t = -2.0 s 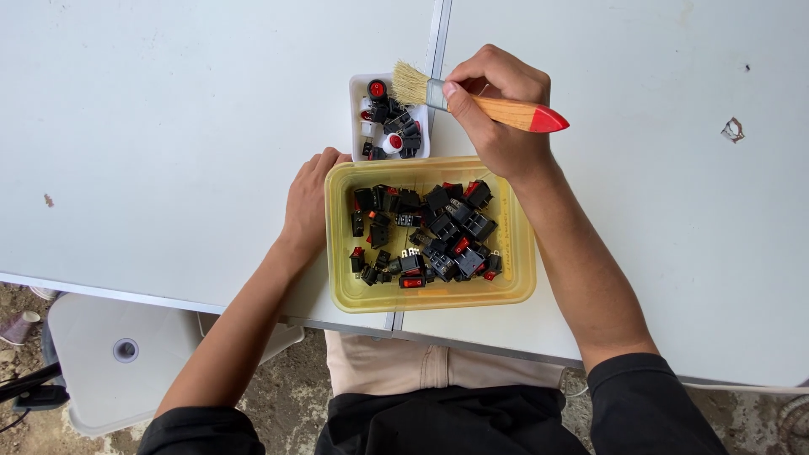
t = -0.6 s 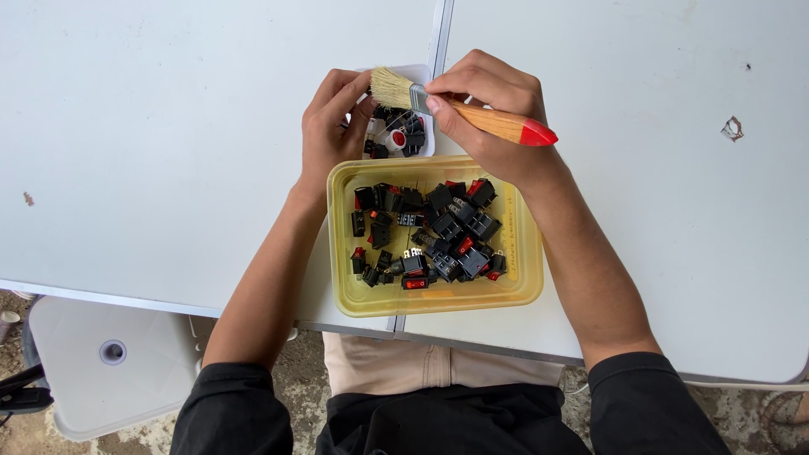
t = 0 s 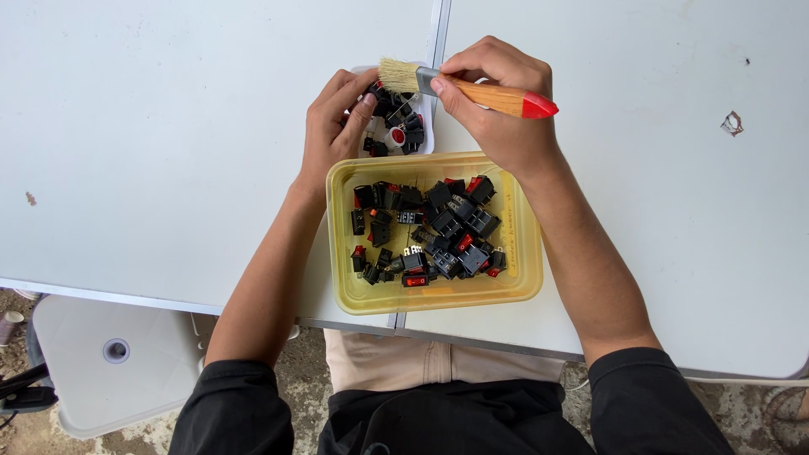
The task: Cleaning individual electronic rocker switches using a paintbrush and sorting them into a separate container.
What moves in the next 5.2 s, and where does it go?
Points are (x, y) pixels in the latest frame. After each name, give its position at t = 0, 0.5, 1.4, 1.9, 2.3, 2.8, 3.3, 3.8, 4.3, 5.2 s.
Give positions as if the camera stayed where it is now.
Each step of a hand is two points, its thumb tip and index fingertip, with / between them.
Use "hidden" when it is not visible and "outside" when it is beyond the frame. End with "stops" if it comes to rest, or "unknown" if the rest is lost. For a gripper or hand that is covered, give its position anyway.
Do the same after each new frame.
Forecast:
wooden paintbrush with red tip: (468, 92) (473, 92) (460, 97) (455, 112) (468, 92) (460, 73) (467, 65) (479, 61) (492, 54) (477, 67)
left hand: (373, 95)/(384, 70) (368, 106)/(354, 84) (370, 111)/(363, 98) (375, 108)/(362, 98) (367, 112)/(360, 96) (369, 110)/(359, 98) (373, 110)/(363, 97) (376, 105)/(375, 85) (379, 104)/(377, 97) (371, 95)/(376, 73)
right hand: (435, 78)/(440, 75) (436, 81)/(445, 83) (430, 87)/(435, 89) (422, 112)/(415, 94) (426, 106)/(416, 80) (425, 90)/(418, 78) (432, 81)/(425, 71) (443, 73)/(438, 60) (450, 67)/(445, 53) (440, 77)/(434, 64)

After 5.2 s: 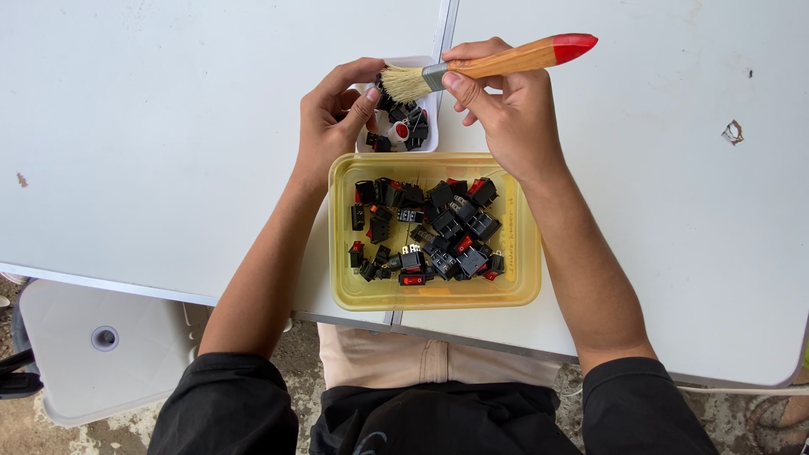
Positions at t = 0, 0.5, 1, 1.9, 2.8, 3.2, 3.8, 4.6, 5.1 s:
wooden paintbrush with red tip: (487, 66) (485, 71) (492, 68) (493, 65) (503, 64) (506, 61) (490, 71) (484, 81) (482, 83)
left hand: (378, 89)/(384, 67) (374, 88)/(384, 65) (369, 82)/(380, 60) (384, 89)/(386, 73) (380, 92)/(382, 79) (377, 94)/(381, 75) (378, 98)/(379, 82) stops
right hand: (449, 74)/(444, 60) (451, 80)/(445, 68) (452, 80)/(447, 69) (456, 76)/(450, 67) (459, 73)/(454, 58) (461, 69)/(458, 55) (449, 81)/(444, 68) (444, 88)/(438, 70) (442, 90)/(435, 73)

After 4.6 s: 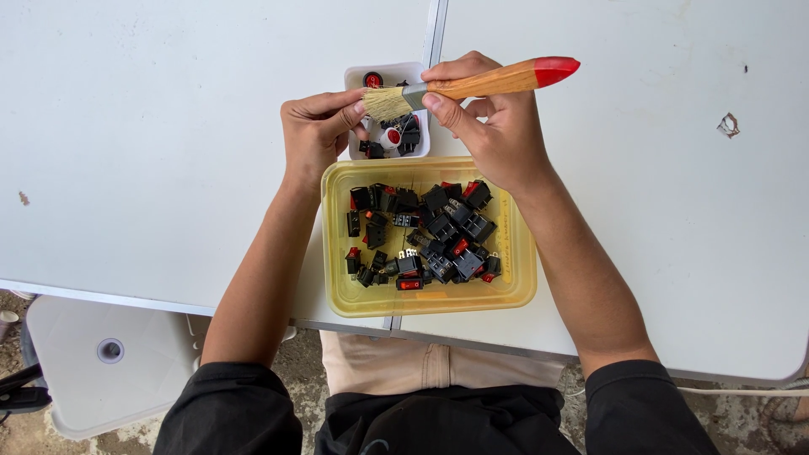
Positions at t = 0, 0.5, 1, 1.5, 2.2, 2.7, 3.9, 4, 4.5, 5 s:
left hand: (367, 107)/(365, 93) (366, 106)/(367, 95) (370, 101)/(371, 86) (371, 105)/(364, 99) (370, 102)/(374, 84) (374, 107)/(372, 84) (360, 92)/(361, 81) stops
right hand: (431, 94)/(425, 77) (428, 96)/(422, 79) (438, 85)/(435, 70) (439, 86)/(435, 72) (442, 79)/(440, 66) (437, 82)/(436, 69) (440, 84)/(446, 66) (435, 91)/(440, 73) (431, 94)/(434, 76) (428, 97)/(433, 79)

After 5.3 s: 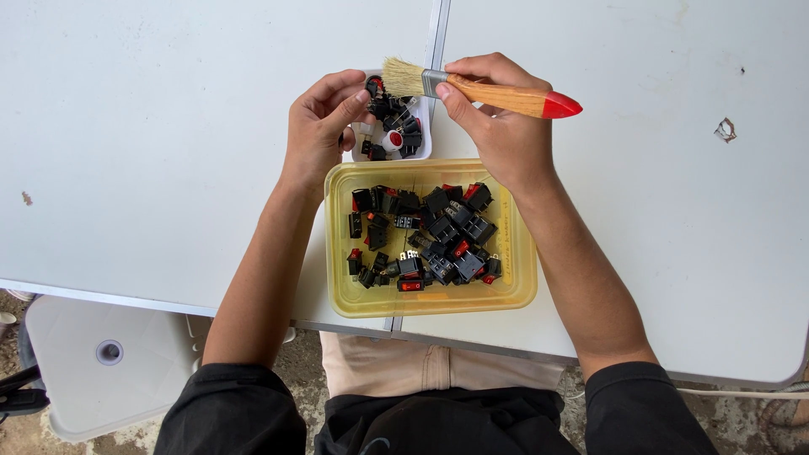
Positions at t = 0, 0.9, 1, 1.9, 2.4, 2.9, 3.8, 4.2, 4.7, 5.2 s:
wooden paintbrush with red tip: (480, 92) (471, 101) (470, 102) (459, 110) (459, 114) (476, 99) (468, 108) (461, 111) (459, 115) (467, 110)
right hand: (440, 87)/(445, 70) (431, 97)/(435, 82) (430, 99)/(433, 85) (423, 109)/(426, 91) (421, 112)/(424, 94) (435, 96)/(438, 82) (428, 106)/(430, 95) (423, 112)/(426, 98) (422, 114)/(425, 98) (429, 108)/(431, 95)

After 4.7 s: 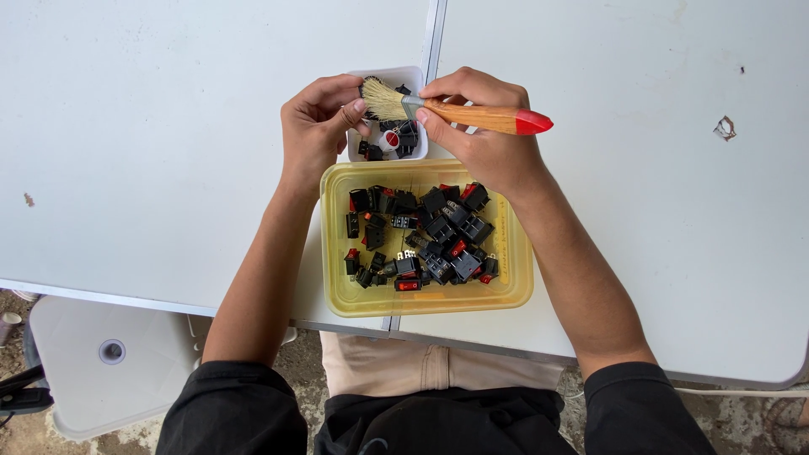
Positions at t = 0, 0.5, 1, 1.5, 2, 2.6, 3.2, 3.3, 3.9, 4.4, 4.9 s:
right hand: (419, 113)/(422, 98) (426, 107)/(428, 94) (428, 102)/(431, 89) (419, 119)/(419, 107) (415, 118)/(416, 104) (413, 122)/(414, 110) (426, 105)/(429, 91) (426, 103)/(429, 90) (423, 109)/(427, 95) (423, 105)/(426, 92) (427, 99)/(430, 86)

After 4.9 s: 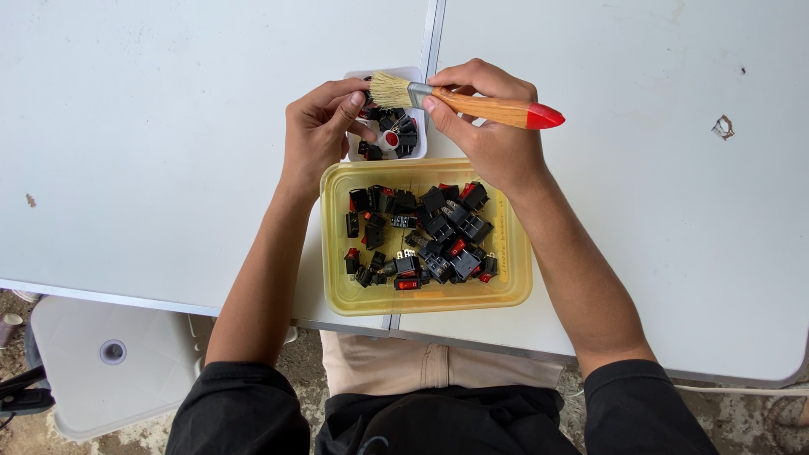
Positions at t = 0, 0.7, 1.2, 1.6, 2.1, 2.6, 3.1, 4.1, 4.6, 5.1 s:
wooden paintbrush with red tip: (465, 105) (464, 105) (462, 105) (463, 106) (462, 106) (469, 98) (473, 95) (479, 93) (467, 97) (479, 91)
left hand: (361, 97)/(372, 88) (364, 102)/(368, 85) (370, 106)/(369, 89) (362, 102)/(358, 97) (357, 109)/(353, 103) (362, 105)/(369, 85) (360, 105)/(367, 91) (372, 109)/(360, 69) (366, 109)/(368, 64) (370, 111)/(370, 70)
right hand: (426, 98)/(429, 86) (425, 102)/(429, 89) (424, 101)/(427, 89) (424, 102)/(427, 89) (424, 104)/(427, 89) (431, 95)/(434, 83) (435, 88)/(439, 79) (438, 88)/(442, 74) (430, 93)/(433, 80) (438, 84)/(444, 71)

